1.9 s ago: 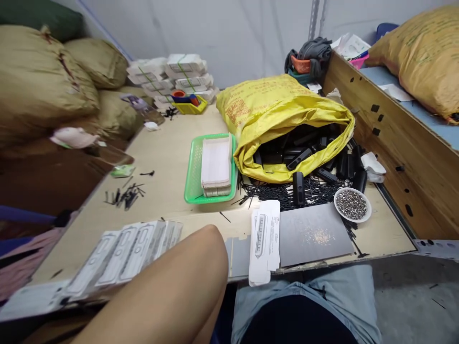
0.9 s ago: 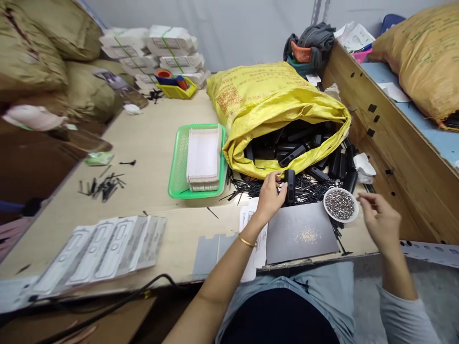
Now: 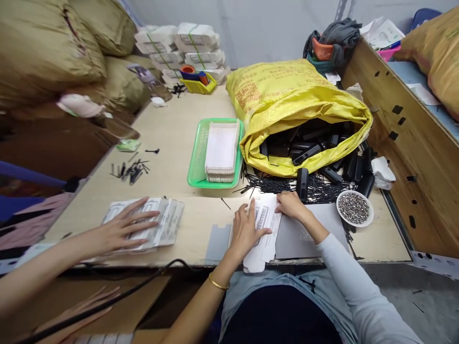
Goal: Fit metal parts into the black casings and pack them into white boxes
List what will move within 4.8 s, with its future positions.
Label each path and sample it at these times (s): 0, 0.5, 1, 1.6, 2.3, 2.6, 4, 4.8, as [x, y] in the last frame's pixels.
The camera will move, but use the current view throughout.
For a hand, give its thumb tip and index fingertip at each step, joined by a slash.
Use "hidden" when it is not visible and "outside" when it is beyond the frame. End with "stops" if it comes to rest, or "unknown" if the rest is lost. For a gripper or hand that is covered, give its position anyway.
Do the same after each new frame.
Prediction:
black plastic casing: [302, 183] [302, 183] [302, 183] [302, 183] [329, 182] [309, 201] hidden hidden
white printed box: [261, 232] [300, 237] [310, 251] [322, 244] [275, 204] [283, 218] [306, 211] [293, 220]
left hand: [269, 225]/[253, 198] [303, 215]/[308, 206] [316, 223]/[295, 198] [314, 251]/[321, 228] [280, 211]/[277, 188] [291, 222]/[293, 199] [313, 221]/[310, 197] [297, 219]/[287, 197]
right hand: [277, 210]/[279, 205] [317, 204]/[316, 201] [319, 206]/[317, 208] [328, 211]/[324, 210] [334, 188]/[332, 177] [312, 188]/[309, 186] [318, 200]/[321, 186] [318, 218]/[315, 206]

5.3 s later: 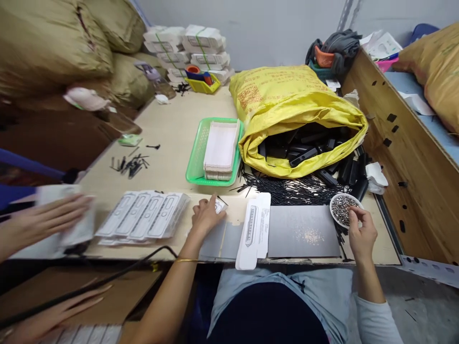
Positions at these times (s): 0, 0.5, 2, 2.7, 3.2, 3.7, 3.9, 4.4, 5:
white printed box: [216, 206] [200, 217] stops
black plastic casing: hidden hidden [291, 196] [310, 210] [309, 184] stops
white printed box: [253, 229] [253, 229] [253, 229] [253, 229] [254, 232] [285, 243] [294, 236] [295, 242] [298, 247]
right hand: [352, 212]/[351, 208] [343, 214]/[340, 215] [314, 210]/[312, 211] [346, 218]/[345, 214] [264, 213]/[263, 202] [305, 204]/[308, 204] [309, 202]/[305, 202] [306, 203]/[307, 205] [318, 209]/[313, 208]

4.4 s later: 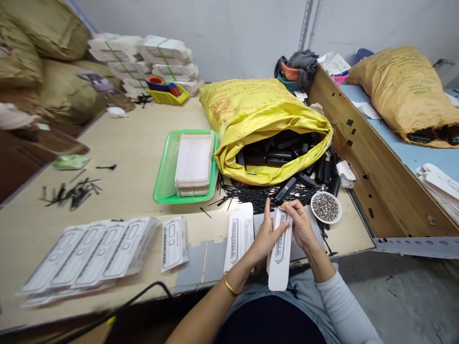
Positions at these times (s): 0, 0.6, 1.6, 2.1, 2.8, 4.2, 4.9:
white printed box: [280, 247] [284, 251] [261, 214] [270, 217] [279, 209] [181, 251] [182, 245]
left hand: [289, 222]/[269, 200] [297, 227]/[278, 198] [269, 219]/[258, 199] [278, 217]/[271, 196] [280, 218]/[276, 192] [196, 229]/[179, 221] [272, 165]/[277, 161]
right hand: [288, 207]/[289, 208] [300, 211]/[296, 210] [282, 194]/[276, 191] [291, 185]/[291, 186] [308, 198]/[301, 200] [319, 208]/[317, 203] [331, 206]/[330, 205]

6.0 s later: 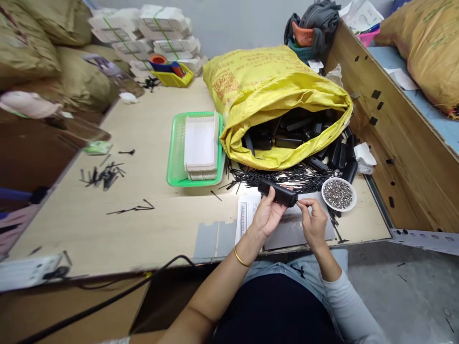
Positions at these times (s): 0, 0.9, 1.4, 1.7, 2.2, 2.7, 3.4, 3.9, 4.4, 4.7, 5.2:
black plastic casing: [278, 193] [278, 195] [299, 209] [283, 192] [279, 184] [279, 184] [279, 184] [279, 184] [306, 167] [277, 192] hidden
white printed box: [247, 217] [247, 217] [247, 217] [247, 217] [243, 229] [261, 230] [282, 239] [287, 232] [267, 203] [269, 205] [281, 200]
left hand: [273, 187]/[279, 184] [278, 189]/[279, 187] [303, 214]/[298, 201] [293, 191]/[286, 189] [255, 225]/[238, 196] [268, 212]/[279, 195] [295, 217]/[277, 190] [290, 233]/[287, 206] [278, 213]/[268, 188] [283, 211]/[273, 184] [289, 209]/[282, 182]
right hand: [301, 204]/[299, 205] [303, 205]/[302, 207] [321, 206]/[320, 202] [309, 201]/[307, 200] [258, 205]/[255, 198] [288, 194]/[288, 192] [294, 194]/[294, 196] [297, 196]/[294, 197] [305, 168]/[311, 149] [298, 180]/[296, 178] [310, 175]/[316, 158]

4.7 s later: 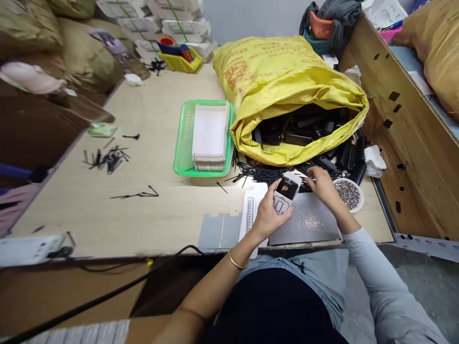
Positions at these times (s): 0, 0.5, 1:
white printed box: [282, 202] [295, 197] [300, 203]
left hand: [292, 208]/[282, 181] [297, 206]/[292, 179] [303, 214]/[302, 192]
right hand: [305, 179]/[303, 177] [322, 174]/[328, 158] [305, 192]/[306, 187]

